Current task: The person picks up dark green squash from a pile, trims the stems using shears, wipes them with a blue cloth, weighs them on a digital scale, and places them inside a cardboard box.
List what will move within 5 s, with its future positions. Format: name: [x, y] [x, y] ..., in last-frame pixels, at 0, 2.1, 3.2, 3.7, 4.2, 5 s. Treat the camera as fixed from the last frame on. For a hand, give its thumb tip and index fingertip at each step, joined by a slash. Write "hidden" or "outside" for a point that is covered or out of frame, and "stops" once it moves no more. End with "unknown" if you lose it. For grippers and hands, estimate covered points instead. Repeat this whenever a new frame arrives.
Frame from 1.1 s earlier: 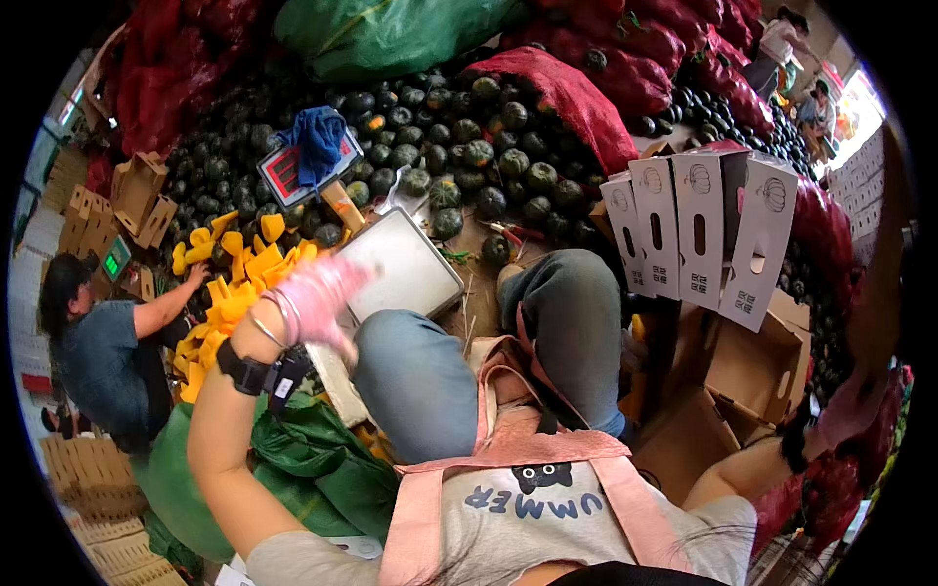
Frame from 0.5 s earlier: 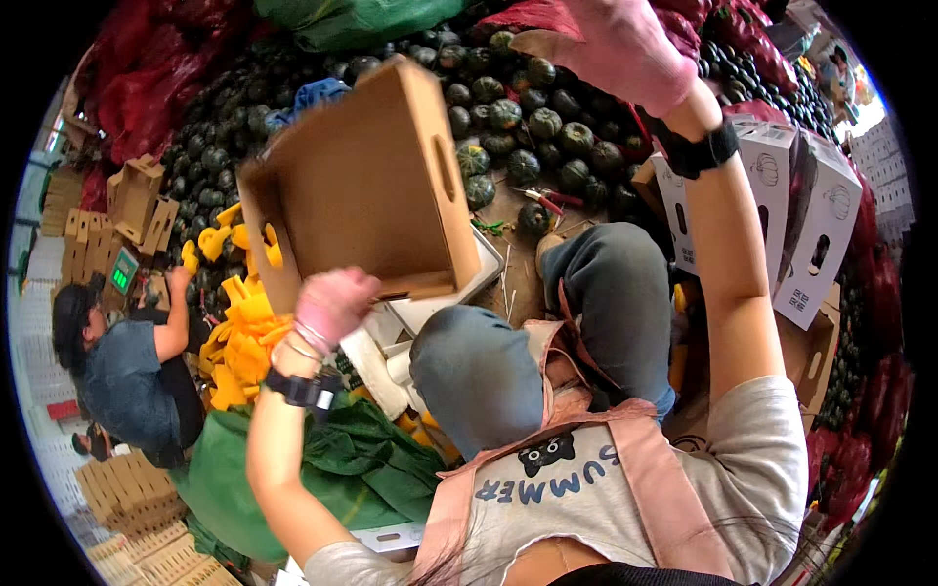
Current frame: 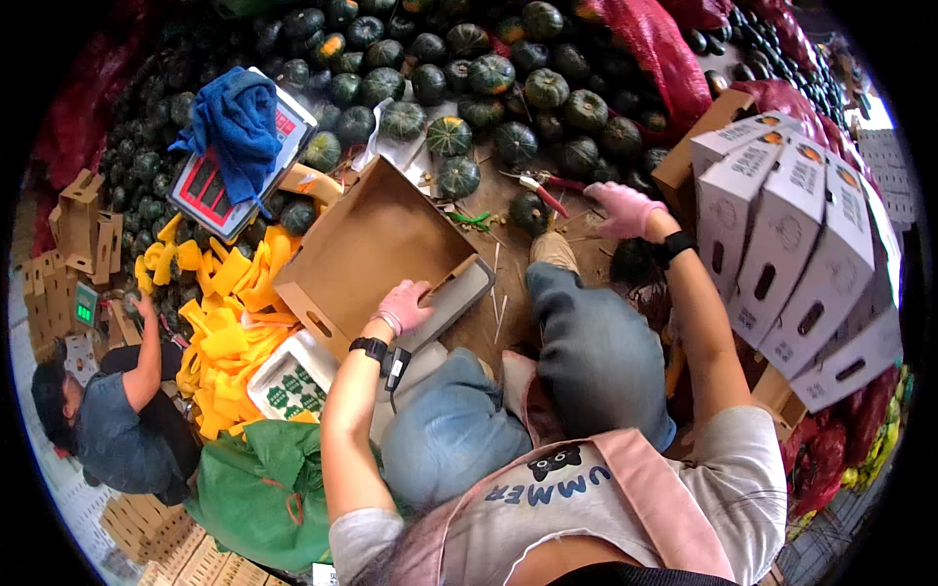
left hand: [426, 304]/[424, 285] [439, 304]/[438, 274] [432, 308]/[427, 278] [445, 315]/[440, 286] stops
right hand: [592, 227]/[590, 189] [800, 138]/[785, 105] [695, 41]/[672, 22] [569, 50]/[559, 46] [556, 44]/[554, 21] [680, 22]/[667, 14]

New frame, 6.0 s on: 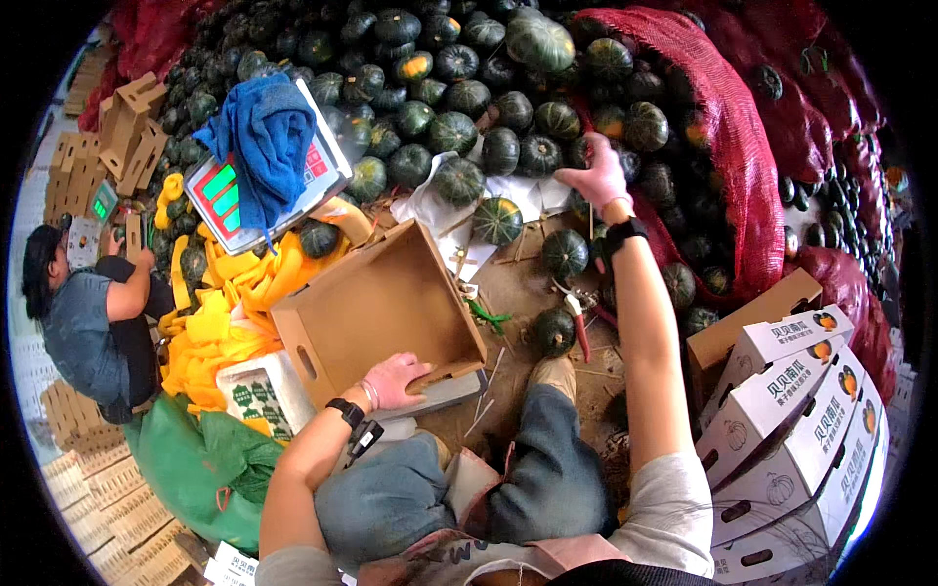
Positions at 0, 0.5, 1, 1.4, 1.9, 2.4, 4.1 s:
dark green squash: [500, 149] [500, 149] [500, 149] [500, 149] [500, 149] [500, 149] [537, 233]
striped green and yellow squash: [498, 221] [497, 246] hidden hidden hidden hidden hidden
dark green squash: [459, 180] [459, 180] [459, 180] [451, 177] [514, 199] hidden hidden
right hand: [552, 175]/[581, 136] [487, 255]/[499, 219] [610, 151]/[619, 130] [456, 202]/[466, 158] [525, 201]/[524, 184] [575, 131]/[592, 113] [525, 247]/[571, 199]

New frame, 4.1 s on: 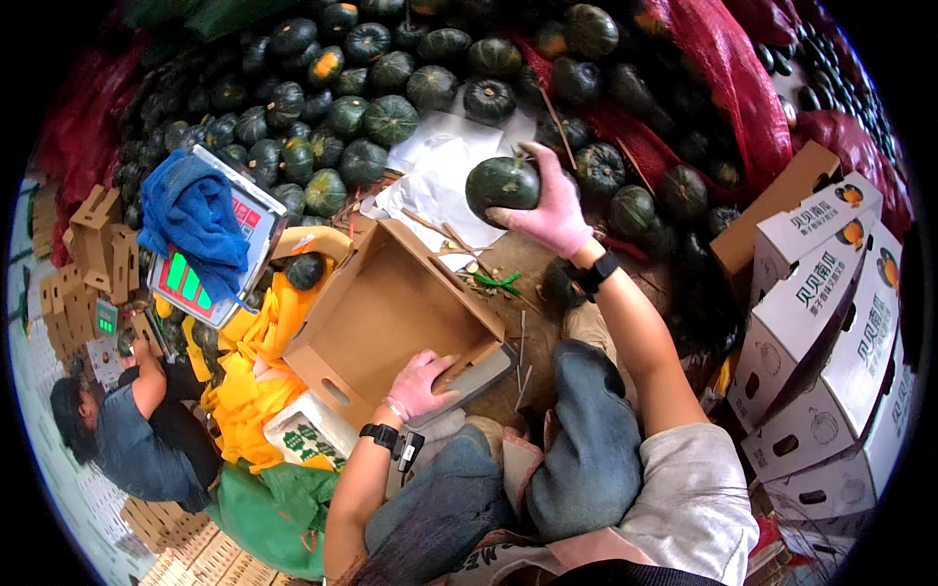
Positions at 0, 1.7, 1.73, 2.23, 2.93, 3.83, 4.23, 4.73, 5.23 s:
open brown cardboard box: [393, 322] [355, 370] [355, 370] [355, 370] [355, 370] [355, 370] [355, 370] [498, 162] [629, 10]
blue cloth: [193, 220] [260, 378] [259, 378] [293, 318] [343, 362] [103, 297] [205, 208] stops
dark green squash: [503, 188] [247, 369] [247, 368] [294, 367] [294, 375] [313, 365] [296, 367] [328, 340] [400, 331]
left hand: [454, 392]/[452, 354] [272, 364]/[247, 331] [272, 363]/[245, 331] [267, 399]/[280, 319] [276, 396]/[274, 335] [296, 385]/[281, 346] [278, 381]/[264, 352] [325, 338]/[315, 323] [400, 328]/[380, 315]
right hand: [494, 207]/[525, 139] [286, 421]/[235, 358] [283, 421]/[232, 354] [280, 353]/[257, 337] [316, 363]/[290, 324] [90, 338]/[32, 319] [282, 225]/[229, 177] [657, 166]/[642, 146] [701, 140]/[689, 133]

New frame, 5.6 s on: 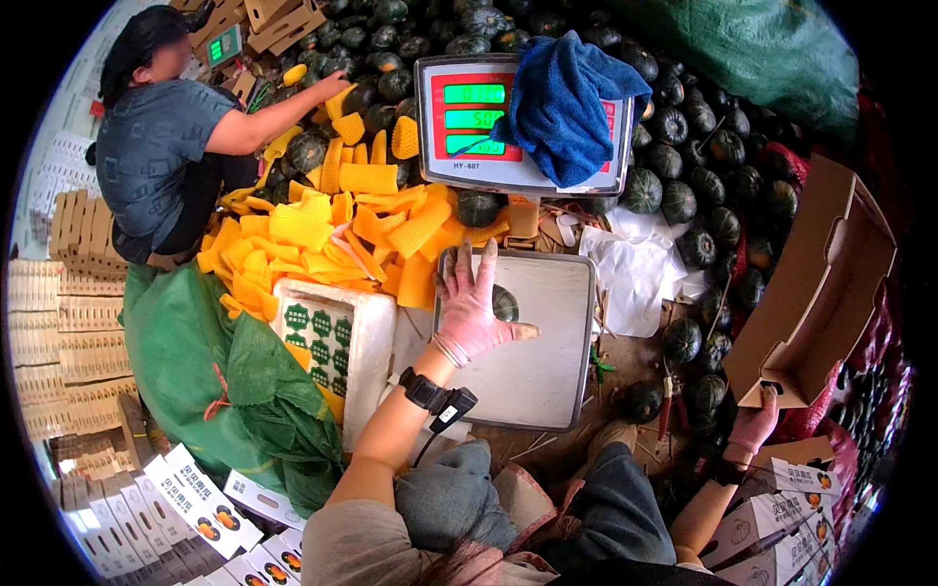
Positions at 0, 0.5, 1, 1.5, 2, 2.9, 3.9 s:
open brown cardboard box: [811, 286] [796, 303] [577, 335] [516, 332] stops
dark green squash: [498, 308] [498, 308] [388, 256] [530, 299] [556, 311] stops
dark green squash: hidden hidden [744, 407] [744, 407] [734, 394] [661, 376] [737, 353]
left hand: [533, 329]/[488, 235] [534, 333]/[510, 255] [429, 264]/[400, 215] [521, 338]/[547, 287] [604, 380]/[609, 329] [632, 390]/[630, 323] [572, 329]/[569, 315]
right hand: [771, 387]/[769, 378] [762, 403]/[761, 397] [648, 388]/[656, 373] [718, 391]/[735, 399] [717, 387]/[748, 393] [703, 386]/[674, 347] [753, 387]/[734, 349]

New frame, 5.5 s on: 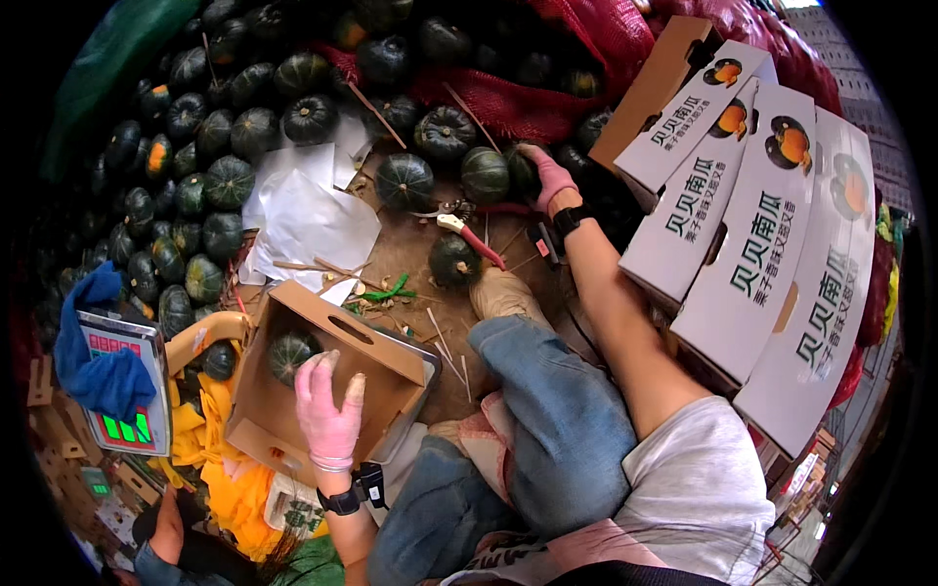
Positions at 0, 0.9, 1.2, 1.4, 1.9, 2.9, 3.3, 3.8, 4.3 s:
red-handled shears: [466, 231] [466, 231] [466, 231] [466, 231] [431, 230] [359, 269] [359, 269] [382, 249] [371, 311]
dark green squash with stem: [454, 259] [454, 259] [454, 259] [454, 259] [454, 259] [447, 267] [361, 368] [319, 364] [292, 367]
dark green squash: [523, 168] [492, 191] [526, 182] [518, 179] stops
left hand: [356, 379]/[330, 353] [423, 372]/[390, 324] [411, 364]/[382, 324] [410, 364]/[380, 324] [406, 366]/[379, 330] [417, 368]/[396, 333] [308, 358]/[354, 301] [259, 374]/[309, 310] [247, 395]/[279, 321]
right hand: [513, 168]/[508, 151] [514, 181]/[486, 164] [527, 172]/[543, 157] [519, 177]/[539, 154] [461, 234]/[462, 209] [459, 287]/[440, 233] [399, 298]/[376, 235] [418, 271]/[416, 235] [438, 319]/[389, 262]

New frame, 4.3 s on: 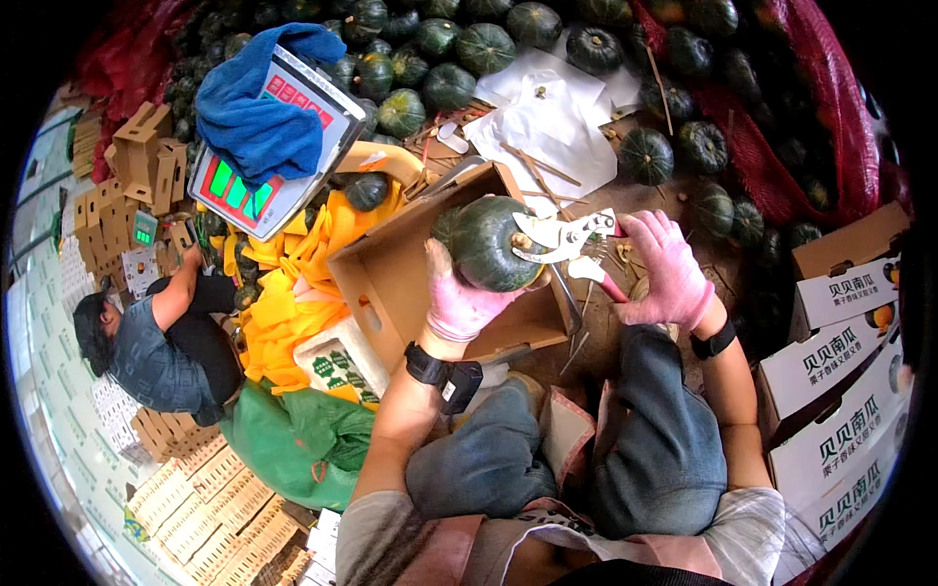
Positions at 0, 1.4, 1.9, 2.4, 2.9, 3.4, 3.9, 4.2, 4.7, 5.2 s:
open brown cardboard box: [432, 278] [513, 319] [505, 345] [516, 324] [505, 280] [505, 280] [452, 270] [445, 272] [445, 279] [438, 283]
red-handled shears: [582, 246] [623, 271] [648, 302] [591, 300] [604, 215] [605, 231] stops
dark green squash with stem: [495, 243] [429, 227] [429, 227] [422, 223] [464, 238] [532, 256] hidden hidden hidden hidden
left hand: [421, 237]/[492, 194] [432, 210]/[351, 175] [464, 219]/[375, 170] [449, 237]/[419, 193] [481, 260]/[441, 192] [492, 278]/[497, 209] [455, 273]/[422, 249] [470, 306]/[417, 256] [475, 312]/[426, 259] [466, 319]/[421, 267]
right hand: [624, 293]/[623, 219] [626, 313]/[609, 254] [629, 331]/[622, 278] [600, 331]/[599, 296] [604, 246]/[631, 229] [524, 283]/[533, 206] unknown

